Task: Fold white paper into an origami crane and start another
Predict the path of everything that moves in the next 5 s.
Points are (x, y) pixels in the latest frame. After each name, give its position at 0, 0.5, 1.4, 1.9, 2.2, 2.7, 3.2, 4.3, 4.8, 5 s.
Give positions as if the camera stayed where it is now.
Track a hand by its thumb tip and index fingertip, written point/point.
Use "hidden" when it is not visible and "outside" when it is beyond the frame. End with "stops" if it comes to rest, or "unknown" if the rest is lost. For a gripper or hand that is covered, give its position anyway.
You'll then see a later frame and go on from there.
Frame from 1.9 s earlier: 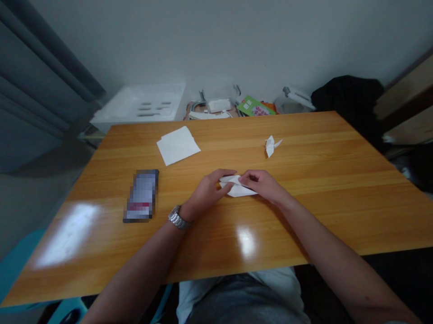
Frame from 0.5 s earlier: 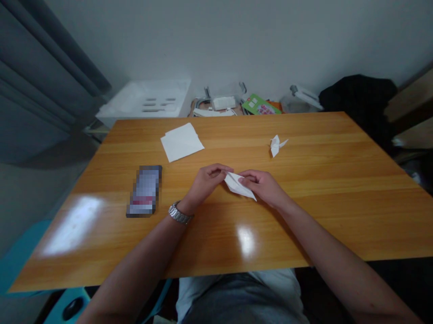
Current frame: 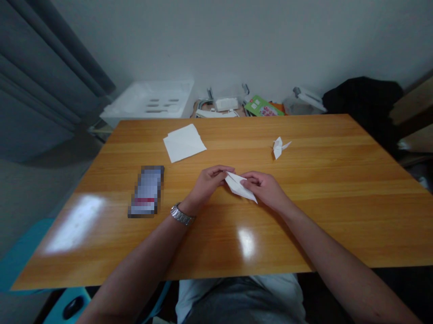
left hand: (229, 173)/(232, 170) (232, 172)/(231, 171) (233, 171)/(231, 171) (234, 171)/(230, 170) (234, 171)/(229, 170) (231, 168)/(229, 170) (234, 170)/(231, 170) (238, 176)/(237, 176) (235, 175)/(233, 176) (237, 179)/(236, 179)

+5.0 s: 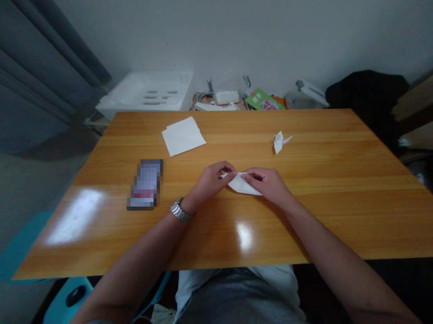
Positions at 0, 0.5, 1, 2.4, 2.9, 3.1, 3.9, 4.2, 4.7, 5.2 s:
partly folded white origami paper: (242, 184) (240, 186) (240, 185) (236, 188) (233, 178) (233, 175) (234, 167) stops
left hand: (236, 173)/(235, 174) (235, 175)/(235, 176) (236, 176)/(235, 177) (238, 176)/(236, 178) (233, 168)/(230, 171) (231, 167)/(228, 169) (231, 168)/(218, 163) (235, 172)/(225, 150) (232, 172)/(233, 162) (231, 169)/(231, 160)
right hand: (242, 176)/(240, 180) (241, 177)/(238, 182) (242, 178)/(239, 182) (246, 176)/(244, 179) (248, 168)/(243, 177) (240, 178)/(238, 176) (237, 183)/(236, 171) (241, 180)/(238, 168) (244, 172)/(245, 164) (250, 164)/(249, 163)

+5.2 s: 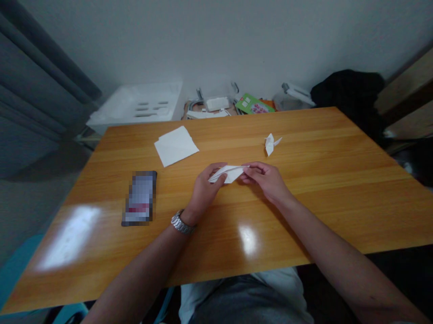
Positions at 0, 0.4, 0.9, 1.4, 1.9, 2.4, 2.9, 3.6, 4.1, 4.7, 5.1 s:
partly folded white origami paper: (229, 174) (229, 174) (231, 175) (233, 176) (232, 175) (233, 177) (233, 179) (235, 185) (235, 186) (235, 184) (236, 182)
left hand: (226, 175)/(226, 166) (222, 173)/(226, 166) (225, 176)/(228, 167) (229, 179)/(231, 169) (228, 176)/(229, 168) (235, 182)/(232, 172) (231, 181)/(232, 174) (233, 178)/(234, 179) (234, 180)/(234, 183) (232, 177)/(233, 178) (234, 179)/(236, 175)
right hand: (244, 169)/(243, 167) (244, 168)/(243, 167) (243, 170)/(243, 169) (242, 172)/(244, 170) (241, 174)/(241, 171) (238, 176)/(238, 171) (238, 178)/(235, 176) (236, 177)/(237, 179) (237, 179)/(238, 181) (237, 178)/(236, 179) (239, 176)/(237, 176)

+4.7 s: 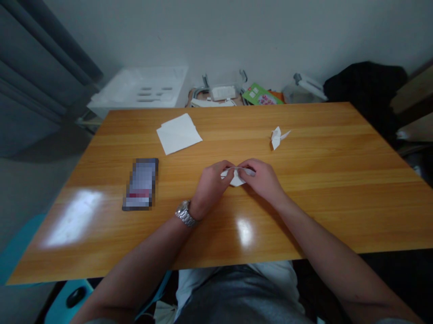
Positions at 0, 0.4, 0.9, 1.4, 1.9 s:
left hand: (234, 170)/(236, 171) (236, 171)/(239, 167) (235, 172)/(236, 166) (235, 171)/(234, 167) (230, 167)/(230, 160)
right hand: (239, 170)/(238, 171) (242, 169)/(239, 168) (241, 170)/(239, 165) stops

